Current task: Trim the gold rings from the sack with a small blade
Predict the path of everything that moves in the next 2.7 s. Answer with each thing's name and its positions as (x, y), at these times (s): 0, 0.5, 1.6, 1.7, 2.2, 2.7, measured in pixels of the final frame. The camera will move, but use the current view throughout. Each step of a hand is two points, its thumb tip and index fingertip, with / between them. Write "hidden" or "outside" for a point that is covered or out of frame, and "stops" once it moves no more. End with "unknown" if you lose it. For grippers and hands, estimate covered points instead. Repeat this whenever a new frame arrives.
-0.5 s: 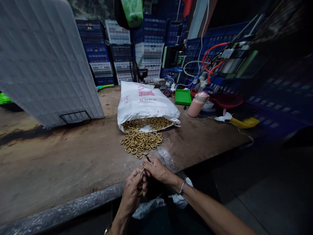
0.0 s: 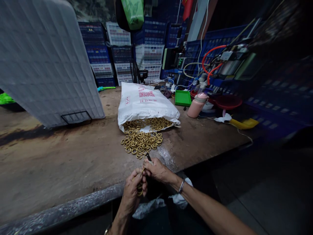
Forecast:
small blade with white-wrapped handle: (149, 158) (146, 171) (145, 153) (145, 153) (155, 161) (155, 161)
gold ring: hidden hidden hidden (146, 158) (148, 168) (149, 170)
left hand: (142, 172)/(145, 175) (139, 172)/(139, 176) (144, 188)/(142, 181) (144, 187)/(144, 182) (147, 181)/(145, 178) (151, 172)/(151, 174)
right hand: (143, 163)/(147, 172) (149, 174)/(144, 174) (150, 156)/(147, 153) (151, 155)/(147, 154) (150, 165)/(152, 169) (150, 165)/(153, 172)

